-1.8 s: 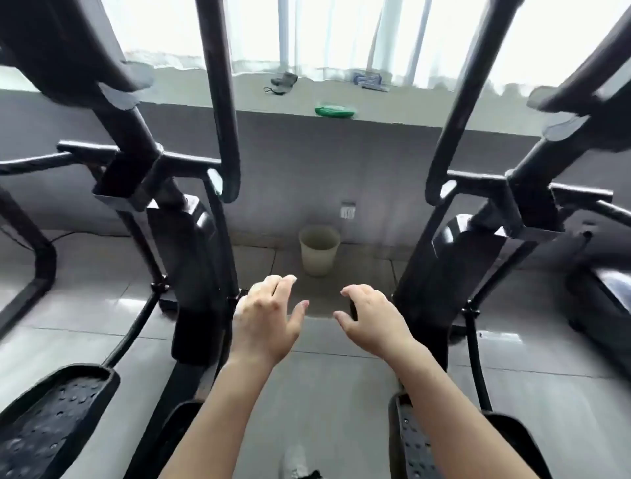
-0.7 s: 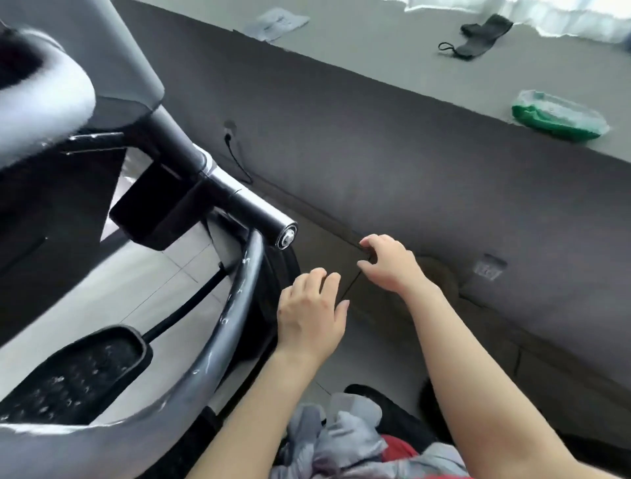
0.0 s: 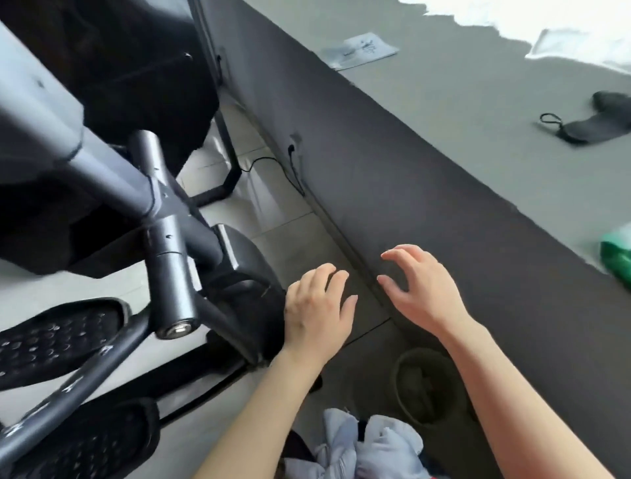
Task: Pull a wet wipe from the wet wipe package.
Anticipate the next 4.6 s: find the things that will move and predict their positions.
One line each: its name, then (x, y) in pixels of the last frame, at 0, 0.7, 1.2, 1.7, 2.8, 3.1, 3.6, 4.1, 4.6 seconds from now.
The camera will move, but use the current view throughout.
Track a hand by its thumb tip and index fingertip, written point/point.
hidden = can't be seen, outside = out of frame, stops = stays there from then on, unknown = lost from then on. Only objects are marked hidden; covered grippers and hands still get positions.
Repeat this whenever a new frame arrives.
green and white wet wipe package: (619, 255) (619, 255) outside outside outside outside outside outside outside
left hand: (352, 297)/(342, 283) outside outside outside outside outside outside outside outside
right hand: (381, 277)/(384, 258) outside outside outside outside outside outside outside outside

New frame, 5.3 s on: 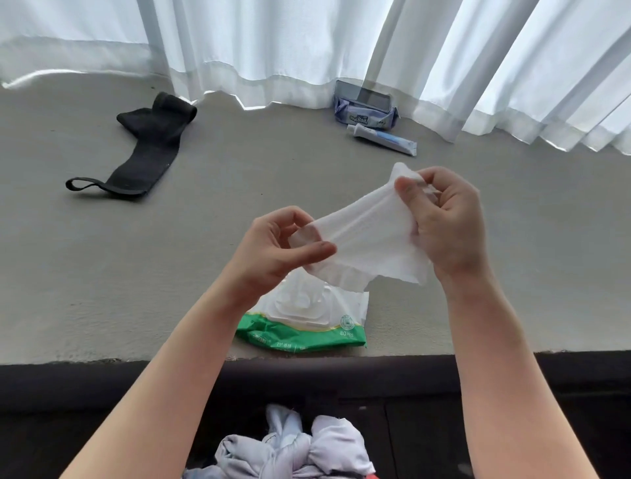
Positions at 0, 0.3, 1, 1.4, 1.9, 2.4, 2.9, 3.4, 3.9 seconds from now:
green and white wet wipe package: (304, 312) (304, 312) (304, 312) (304, 312) (302, 307) (301, 306) (294, 312) (282, 312) (282, 312)
white wet wipe: (370, 234) (359, 234) (350, 271) (322, 281) (346, 253) (356, 258) (335, 276) (332, 277) (329, 289)
left hand: (332, 253)/(316, 242) (312, 260)/(283, 253) (303, 271)/(303, 269) (312, 281)/(303, 255) (295, 294)/(289, 284) (292, 304)/(290, 301) (284, 291)/(281, 295) (292, 257)/(293, 250) (313, 233)/(306, 226)
right hand: (399, 174)/(406, 194) (409, 175)/(411, 197) (357, 233)/(341, 228) (313, 260)/(319, 263) (357, 218)/(361, 227) (362, 224)/(372, 231) (346, 241)/(359, 249) (337, 246)/(350, 250) (321, 253)/(308, 242)

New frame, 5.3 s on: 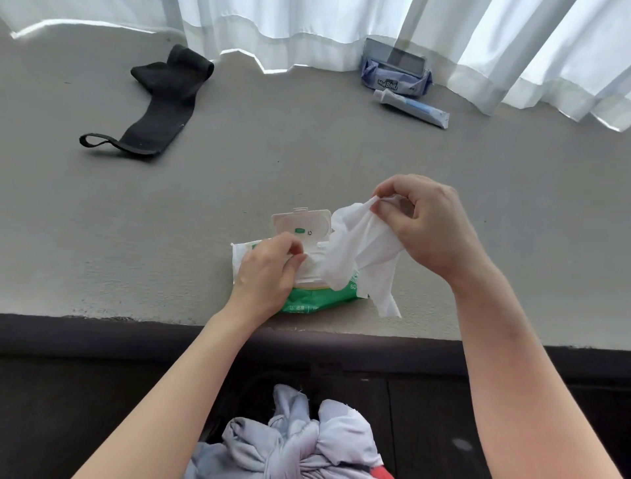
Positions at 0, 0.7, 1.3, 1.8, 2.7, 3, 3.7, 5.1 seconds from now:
white wet wipe: (373, 252) (370, 238) (362, 231) (397, 230) (391, 242) (381, 249) (377, 258) (323, 279)
white wet wipe: (314, 265) (298, 217) (314, 189) (365, 181) (350, 200) (321, 213) (315, 264) (274, 266)
left hand: (302, 254)/(298, 257) (288, 182)/(285, 184) (302, 184)/(291, 162) (305, 236)/(306, 225) (319, 295)/(321, 268) (319, 229)/(305, 176) (297, 276)/(301, 269) (273, 245)/(267, 220)
right hand: (375, 204)/(371, 201) (372, 192)/(371, 191) (357, 176)/(356, 162) (409, 170)/(399, 150) (392, 182)/(381, 168) (362, 192)/(359, 174) (354, 207)/(349, 206) (285, 253)/(274, 243)

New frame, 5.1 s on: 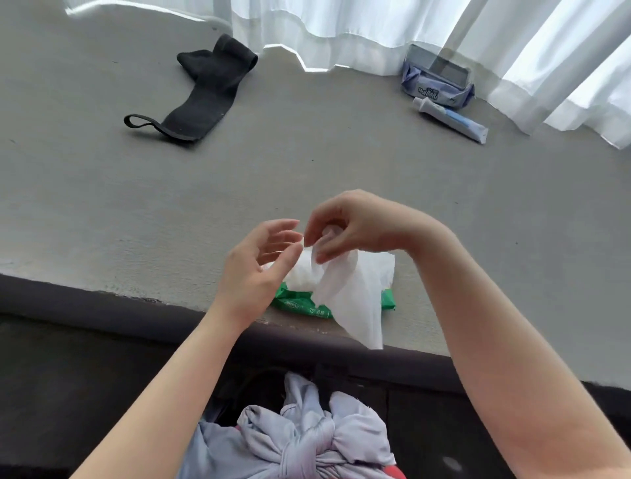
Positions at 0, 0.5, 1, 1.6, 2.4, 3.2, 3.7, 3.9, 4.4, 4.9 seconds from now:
white wet wipe: (352, 288) (344, 269) (436, 220) (414, 226) outside hidden hidden hidden hidden hidden
white wet wipe: (304, 269) (327, 273) (346, 276) (317, 267) (317, 267) hidden hidden hidden hidden hidden
left hand: (305, 247)/(303, 222) (315, 247)/(310, 251) (331, 284)/(327, 266) (384, 247)/(346, 187) outside unknown
right hand: (316, 257)/(306, 246) (353, 254)/(337, 223) (470, 191)/(461, 184) (391, 143)/(406, 148) outside unknown

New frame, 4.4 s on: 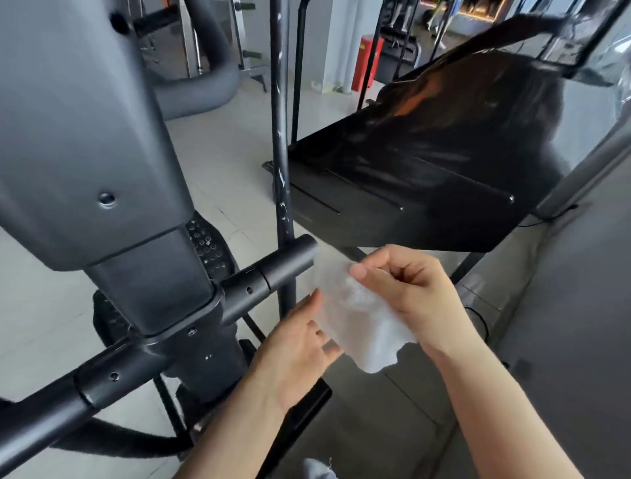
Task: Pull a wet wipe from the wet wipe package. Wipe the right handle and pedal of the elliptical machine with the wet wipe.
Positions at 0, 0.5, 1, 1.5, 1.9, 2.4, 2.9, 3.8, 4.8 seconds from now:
white wet wipe: (357, 316) (371, 242) (377, 233) (337, 256) (326, 241) (328, 231) (286, 97) outside outside
left hand: (338, 292)/(349, 283) (370, 257)/(371, 244) (363, 241)/(365, 229) (325, 267)/(308, 254) (310, 255)/(308, 248) (319, 232)/(310, 243) (270, 106)/(285, 87) outside outside
right hand: (351, 270)/(360, 286) (376, 208)/(375, 224) (364, 213)/(370, 219) (330, 233)/(331, 238) (330, 220)/(333, 218) (332, 205)/(328, 206) (289, 87)/(252, 92) outside outside

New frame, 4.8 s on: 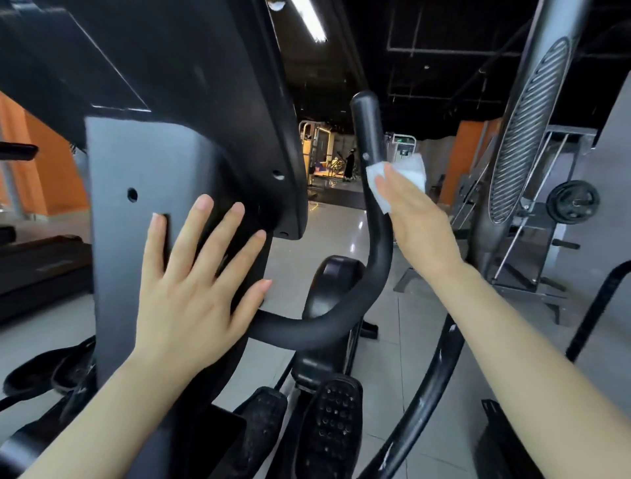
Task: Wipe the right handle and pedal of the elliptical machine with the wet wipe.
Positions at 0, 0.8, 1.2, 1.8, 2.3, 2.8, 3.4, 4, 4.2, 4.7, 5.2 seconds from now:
white wet wipe: (396, 182) (375, 194) (375, 289) (380, 276) (368, 244) (303, 308) (332, 301) (311, 327) (337, 331) (383, 268) (386, 310)
left hand: (257, 267)/(246, 227) (254, 298)/(248, 259) (258, 298)/(248, 260) (260, 297)/(248, 259) (223, 321)/(234, 279) (224, 328)/(232, 282) (212, 326)/(221, 281) (202, 323)/(202, 277) (214, 328)/(211, 282) (223, 328)/(218, 285) (221, 330)/(219, 285)
right hand: (397, 209)/(381, 180) (391, 227)/(368, 202) (379, 300)/(351, 296) (375, 294)/(362, 272) (360, 254)/(336, 256) (294, 314)/(271, 323) (321, 304)/(300, 313) (332, 343)/(301, 331) (358, 352)/(327, 332) (387, 289)/(377, 269) (409, 305)/(408, 282)

